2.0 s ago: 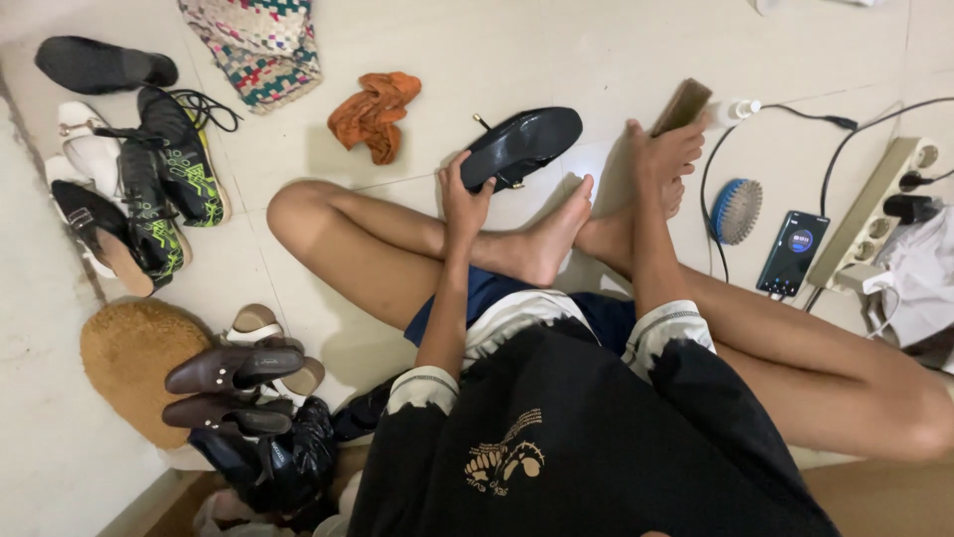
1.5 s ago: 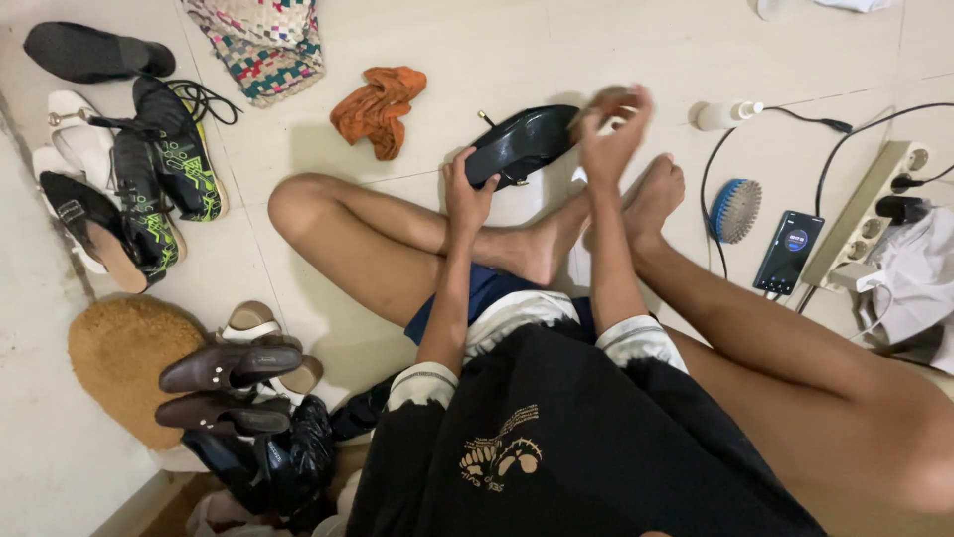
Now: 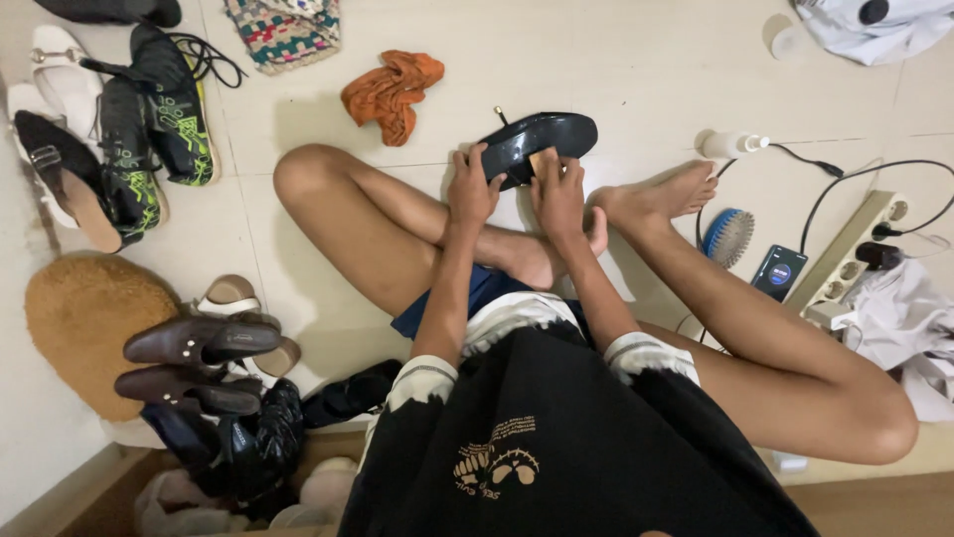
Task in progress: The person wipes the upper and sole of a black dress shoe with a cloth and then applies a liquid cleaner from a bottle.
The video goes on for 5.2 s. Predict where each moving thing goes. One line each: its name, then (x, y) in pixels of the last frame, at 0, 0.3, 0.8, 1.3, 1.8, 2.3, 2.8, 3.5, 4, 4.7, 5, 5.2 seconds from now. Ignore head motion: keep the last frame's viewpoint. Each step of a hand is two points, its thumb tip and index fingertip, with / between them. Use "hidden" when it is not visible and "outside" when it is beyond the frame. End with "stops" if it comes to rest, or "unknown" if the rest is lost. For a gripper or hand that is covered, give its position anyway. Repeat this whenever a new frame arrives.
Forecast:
wooden shoe brush: (547, 169) (535, 129) (546, 171) (530, 126) (537, 163) (540, 151) (537, 145) (538, 167) (535, 133) (537, 126) (549, 161) (547, 164)
right hand: (534, 177)/(549, 151) (521, 136)/(536, 114) (533, 177)/(549, 157) (514, 129)/(534, 109) (523, 165)/(539, 141) (527, 157)/(543, 133) (523, 149)/(537, 123) (525, 175)/(539, 157) (522, 140)/(538, 111) (524, 132)/(538, 103) (536, 167)/(549, 144) (535, 173)/(549, 146)

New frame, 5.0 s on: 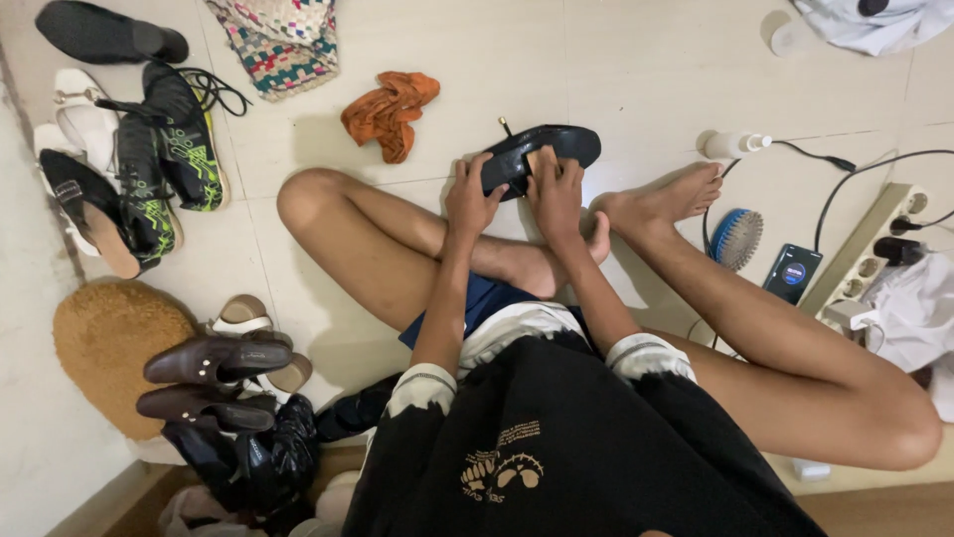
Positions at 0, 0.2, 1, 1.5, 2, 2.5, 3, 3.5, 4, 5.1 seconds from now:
black dress shoe: (540, 158) (539, 159) (540, 156) (539, 158) (538, 156) (540, 156) (540, 157) (540, 157) (540, 157) (544, 186)
wooden shoe brush: (546, 169) (545, 172) (547, 175) (536, 148) (538, 156) (547, 173) (536, 139) (544, 175) (538, 155) (542, 183)
left hand: (506, 185)/(490, 155) (506, 185)/(490, 156) (506, 185)/(489, 156) (506, 184)/(490, 155) (505, 184)/(490, 154) (506, 183)/(490, 154) (506, 183)/(490, 153) (506, 185)/(491, 154) (507, 183)/(491, 153) (501, 211)/(480, 179)
right hand: (533, 176)/(544, 153) (534, 181)/(545, 154) (535, 186)/(547, 159) (524, 155)/(536, 126) (525, 166)/(539, 137) (535, 182)/(548, 159) (524, 146)/(536, 119) (533, 185)/(545, 160) (524, 163)/(537, 136) (526, 192)/(544, 161)

